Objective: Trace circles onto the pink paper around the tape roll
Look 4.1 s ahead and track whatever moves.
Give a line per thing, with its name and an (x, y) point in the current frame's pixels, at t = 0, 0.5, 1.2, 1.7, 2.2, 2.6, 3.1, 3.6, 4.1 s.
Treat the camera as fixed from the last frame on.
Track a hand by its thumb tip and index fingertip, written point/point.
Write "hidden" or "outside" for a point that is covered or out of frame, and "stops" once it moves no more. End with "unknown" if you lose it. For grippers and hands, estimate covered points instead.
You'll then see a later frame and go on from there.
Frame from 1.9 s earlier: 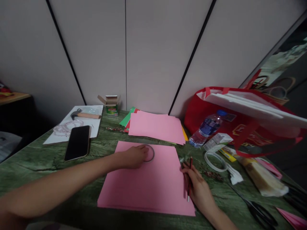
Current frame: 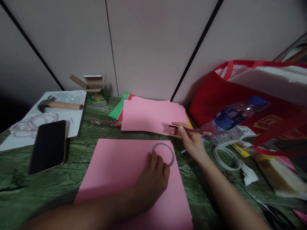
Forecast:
red pencil: (183, 129) (172, 125) (160, 133) (158, 134) (151, 138) (151, 136) (161, 128) (177, 129) (186, 136)
left hand: (162, 173)/(164, 165) (161, 172)/(163, 163) (168, 178)/(169, 166) (166, 178)/(168, 166) (167, 179)/(169, 167) (167, 180)/(168, 168) (167, 179)/(168, 168) (166, 178)/(167, 167) (158, 170)/(163, 169)
right hand: (179, 127)/(172, 125) (163, 130)/(160, 134) (154, 138)/(155, 142) (153, 139)/(154, 143) (149, 144)/(149, 148) (148, 141)/(149, 145) (157, 133)/(157, 135) (169, 134)/(168, 135) (177, 139)/(175, 140)

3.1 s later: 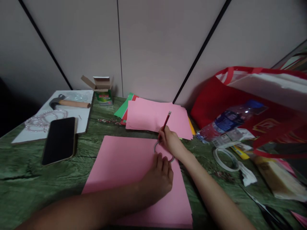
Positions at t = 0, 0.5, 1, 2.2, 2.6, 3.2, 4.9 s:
red pencil: (164, 127) (179, 129) (187, 136) (189, 138) (192, 157) (172, 195) (195, 186)
left hand: (169, 175)/(169, 165) (167, 175)/(168, 165) (160, 166)/(164, 166) (162, 156)/(164, 153) (159, 159)/(164, 152) (158, 159)/(164, 147) unknown
right hand: (159, 132)/(159, 134) (171, 133)/(170, 134) (178, 138)/(176, 139) (179, 143)/(179, 141) (180, 159)/(180, 160) (165, 188)/(160, 177) (188, 180)/(180, 170)

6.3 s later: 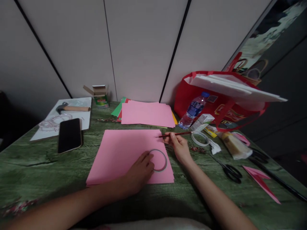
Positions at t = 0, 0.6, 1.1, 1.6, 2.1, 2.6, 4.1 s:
red pencil: (174, 134) (163, 129) (158, 132) (157, 133) (156, 133) (157, 133) (178, 146)
left hand: (150, 170)/(152, 170) (161, 175)/(160, 169) (160, 171)/(160, 167) (158, 168)/(160, 166) (157, 167)/(161, 165) (158, 168)/(162, 166) (155, 162)/(161, 164)
right hand: (171, 134)/(166, 135) (157, 131)/(157, 136) (154, 134)/(155, 138) (153, 136)/(154, 137) (151, 137)/(153, 139) (153, 136)/(154, 138) (173, 147)/(171, 149)

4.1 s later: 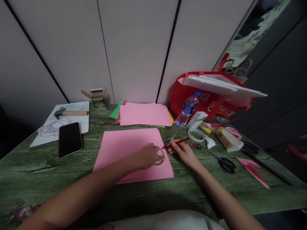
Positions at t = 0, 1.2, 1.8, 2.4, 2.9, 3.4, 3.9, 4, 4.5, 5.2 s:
thin gray tape roll: (156, 156) (156, 157) (157, 158) (157, 157) (156, 157) (157, 157) (157, 158) (157, 158) (156, 156) (136, 148)
red pencil: (176, 142) (183, 176) (172, 181) (158, 181) (169, 180) (156, 130) (139, 140) (140, 139) (158, 125) (164, 147)
left hand: (155, 159)/(161, 161) (154, 164)/(160, 160) (154, 163)/(162, 159) (154, 161)/(161, 161) (154, 162)/(161, 159) (155, 160)/(158, 161) (157, 163)/(162, 158) (156, 163)/(161, 158) (151, 160)/(154, 163) (129, 155)/(133, 158)
right hand: (171, 143)/(170, 146) (174, 172)/(174, 176) (164, 179)/(160, 179) (154, 173)/(150, 176) (165, 178)/(162, 185) (154, 131)/(153, 128) (139, 146)/(137, 146) (139, 144)/(137, 144) (155, 126)/(157, 129) (158, 151)/(154, 144)

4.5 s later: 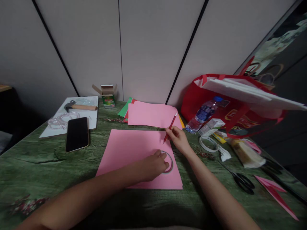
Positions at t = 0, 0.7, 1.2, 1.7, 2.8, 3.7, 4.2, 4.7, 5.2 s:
thin gray tape roll: (165, 162) (144, 151) (142, 160) stops
red pencil: (170, 128) (174, 153) (175, 150) (152, 127) (149, 134) (142, 135) (153, 135) (141, 131) (127, 137)
left hand: (159, 166)/(162, 170) (136, 158)/(140, 161) (135, 170)/(136, 171) (133, 168)/(135, 167) (134, 169)/(134, 167) (135, 169)/(133, 168) stops
right hand: (166, 130)/(167, 133) (167, 156)/(163, 148) (167, 151)/(164, 145) (143, 127)/(142, 131) (143, 134)/(145, 138) (137, 137)/(138, 140) (147, 137)/(148, 140) (137, 134)/(137, 131) (125, 141)/(123, 141)

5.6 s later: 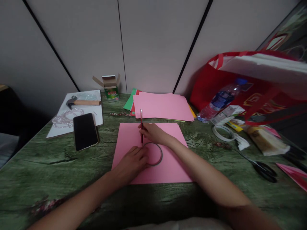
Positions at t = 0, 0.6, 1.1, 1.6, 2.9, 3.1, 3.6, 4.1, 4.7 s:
red pencil: (141, 127) (171, 133) (184, 151) (183, 171) (186, 178) (189, 184) (148, 189) (139, 188) (180, 143)
left hand: (149, 164)/(146, 163) (150, 164)/(148, 160) (149, 163)/(153, 157) (148, 165)/(151, 155) (145, 160)/(150, 153) (145, 161)/(151, 151) (145, 162)/(155, 149) (144, 161)/(154, 151) (143, 167)/(147, 167)
right hand: (140, 130)/(138, 130) (164, 135)/(165, 138) (175, 150)/(175, 152) (172, 173)/(170, 174) (180, 178)/(177, 176) (182, 181)/(179, 181) (148, 190)/(146, 186) (139, 189)/(138, 185) (177, 152)/(169, 143)

